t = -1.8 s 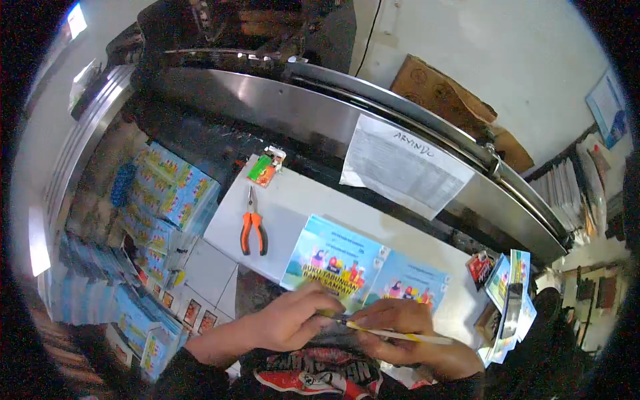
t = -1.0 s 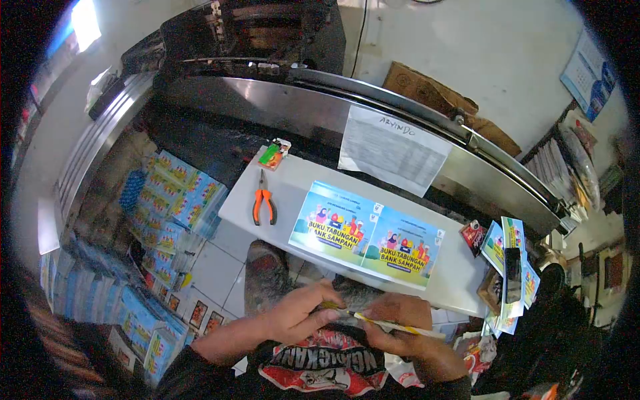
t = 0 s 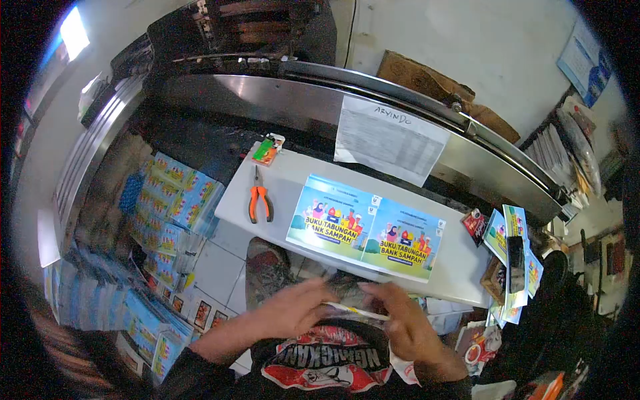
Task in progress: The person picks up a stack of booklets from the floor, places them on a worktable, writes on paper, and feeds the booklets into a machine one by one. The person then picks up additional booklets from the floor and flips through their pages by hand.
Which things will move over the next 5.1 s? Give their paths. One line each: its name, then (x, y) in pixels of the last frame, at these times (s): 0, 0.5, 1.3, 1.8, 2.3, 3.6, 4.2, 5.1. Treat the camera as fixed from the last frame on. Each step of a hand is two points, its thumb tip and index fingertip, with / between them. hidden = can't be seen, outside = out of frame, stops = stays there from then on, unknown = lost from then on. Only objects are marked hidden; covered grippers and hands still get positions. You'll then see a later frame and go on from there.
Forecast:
yellow and white pen-like tool: (358, 311) (360, 318) (367, 370) (353, 375) stops
blue illustrated booklet: (364, 228) (364, 228) (364, 228) (364, 228) (360, 230) (376, 189) (374, 30) (233, 76)
left hand: (329, 316)/(334, 304) outside (336, 374)/(348, 366) (225, 180)/(223, 176) (328, 291)/(330, 276) (360, 272)/(360, 245) (198, 175)/(182, 165) (238, 178)/(224, 175)
right hand: (368, 325)/(365, 292) (379, 338)/(368, 320) (376, 374)/(365, 360) (369, 274)/(373, 235) (369, 271)/(374, 234) (395, 171)/(392, 165) (400, 36)/(395, 24) (372, 267)/(379, 230)

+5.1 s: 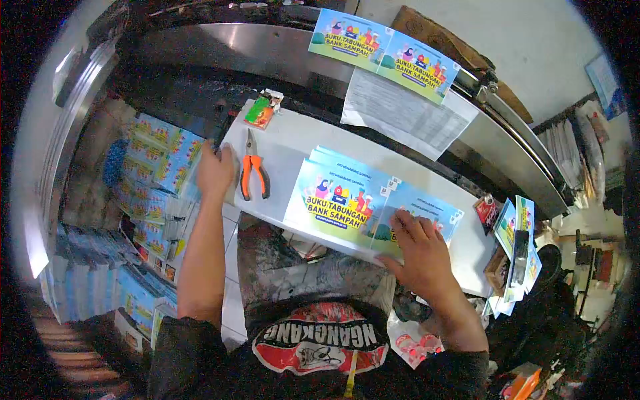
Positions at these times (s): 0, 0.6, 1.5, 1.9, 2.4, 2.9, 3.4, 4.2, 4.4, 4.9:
blue illustrated booklet: (372, 212) (352, 187) (70, 71) stops
blue illustrated booklet: hidden hidden (371, 203) (356, 198) (319, 171) outside (146, 34) stops
blue illustrated booklet: hidden hidden hidden hidden hidden (370, 202) (354, 196) outside (366, 38) (224, 24)
left hand: (226, 146)/(210, 142) (228, 138)/(220, 147) stops
right hand: (385, 261)/(396, 220) (400, 248)/(397, 224) (405, 137)/(407, 111) (377, 253)/(387, 206) (442, 202)/(438, 187) (450, 24)/(438, 0) (376, 252)/(382, 205) (469, 19)/outside (397, 61)/(387, 47) (377, 249)/(381, 202)

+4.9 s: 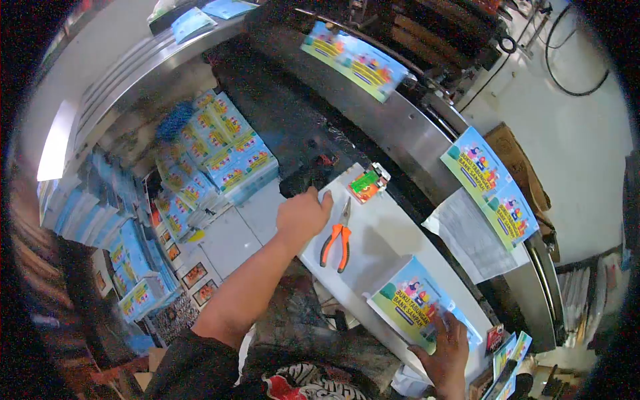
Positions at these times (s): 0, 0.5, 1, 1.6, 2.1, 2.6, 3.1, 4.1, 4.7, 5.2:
blue illustrated booklet: (425, 308) (431, 305) (492, 177) (370, 78) (370, 78) (370, 78) (370, 78) hidden hidden hidden
blue illustrated booklet: hidden hidden (425, 314) (424, 305) (503, 245) (481, 181) (481, 181) (481, 181) (481, 181) hidden
blue illustrated booklet: hidden hidden hidden hidden (422, 314) (422, 314) (417, 308) (368, 77) stops
blue illustrated booklet: hidden hidden hidden hidden hidden hidden hidden (424, 314) (443, 298) (492, 173)
right hand: (414, 351)/(438, 319) (476, 333)/(477, 321) (499, 210)/(494, 194) (415, 354)/(439, 321) (546, 274)/(554, 257) (471, 250)/(474, 238) (422, 343)/(439, 313) (457, 291)/(466, 276) (471, 335)/(484, 320) (502, 205)/(501, 186)

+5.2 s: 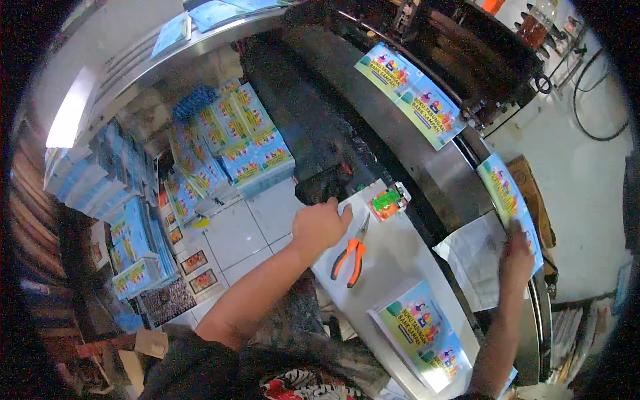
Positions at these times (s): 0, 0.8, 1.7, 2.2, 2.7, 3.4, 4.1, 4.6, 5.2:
blue illustrated booklet: (510, 210) (448, 131) (448, 131) (448, 131) hidden hidden hidden hidden hidden
blue illustrated booklet: (424, 335) (431, 330) (502, 218) (502, 218) (502, 218) (502, 218) hidden hidden hidden
blue illustrated booklet: hidden hidden (423, 335) (425, 332) (576, 188) (412, 96) stops
blue illustrated booklet: hidden hidden hidden hidden (422, 335) (411, 335) (583, 196) (432, 106) (432, 106)
blue illustrated booklet: hidden hidden hidden hidden hidden hidden (421, 335) (421, 335) (438, 333)
right hand: (514, 242)/(516, 224) (424, 374)/(441, 350) (468, 308)/(473, 300) (421, 370)/(443, 346) (568, 259)/(582, 233) (416, 369)/(440, 342) (580, 262)/(595, 238) (450, 336)/(462, 324) (432, 371)/(449, 350)

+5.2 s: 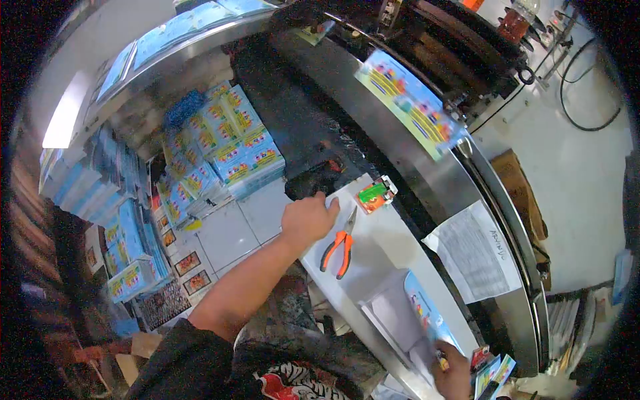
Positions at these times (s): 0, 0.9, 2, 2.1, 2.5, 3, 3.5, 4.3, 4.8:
blue illustrated booklet: (428, 320) (381, 76) (381, 76) (381, 76) (381, 76) hidden hidden hidden hidden
blue illustrated booklet: hidden (411, 324) (492, 195) (488, 204) (488, 204) (488, 204) (488, 204) (488, 204) hidden
blue illustrated booklet: hidden hidden (415, 325) (415, 325) (410, 320) (461, 298) (392, 88) stops
blue illustrated booklet: hidden hidden hidden hidden hidden (402, 323) (402, 323) (424, 317) (506, 190)
right hand: (427, 362)/(442, 339) (429, 342)/(446, 329) (503, 236)/(500, 218) (485, 256)/(481, 245) (409, 360)/(435, 336) (497, 336)/(505, 324) (488, 246)/(485, 232) (434, 364)/(450, 341) (520, 247)/(521, 224)

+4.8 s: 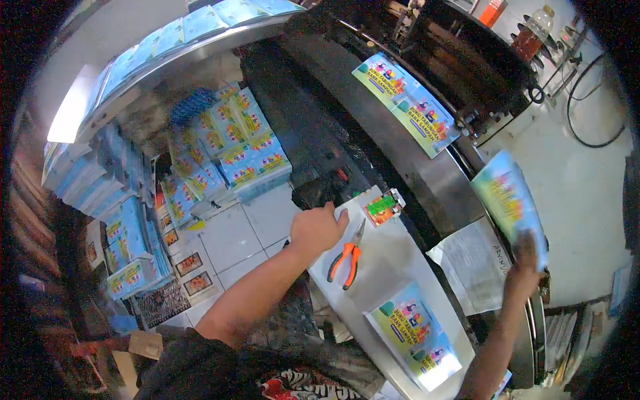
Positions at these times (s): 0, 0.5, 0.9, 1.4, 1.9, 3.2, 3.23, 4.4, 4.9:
blue illustrated booklet: (512, 208) (409, 105) (409, 105) (409, 105) (409, 105) (409, 105) (409, 105) hidden hidden
blue illustrated booklet: (416, 335) (413, 331) (416, 330) (429, 326) (506, 303) (582, 228) (578, 208) (423, 140) (423, 140)
blue illustrated booklet: hidden hidden hidden hidden (419, 334) (419, 334) (419, 334) (420, 328) (511, 213)
right hand: (521, 263)/(524, 241) (412, 372)/(433, 348) (408, 372)/(434, 349) (437, 367)/(444, 354) (521, 340)/(526, 330) (570, 276)/(584, 251) (561, 267)/(572, 244) (430, 371)/(438, 355) (521, 254)/(521, 231)

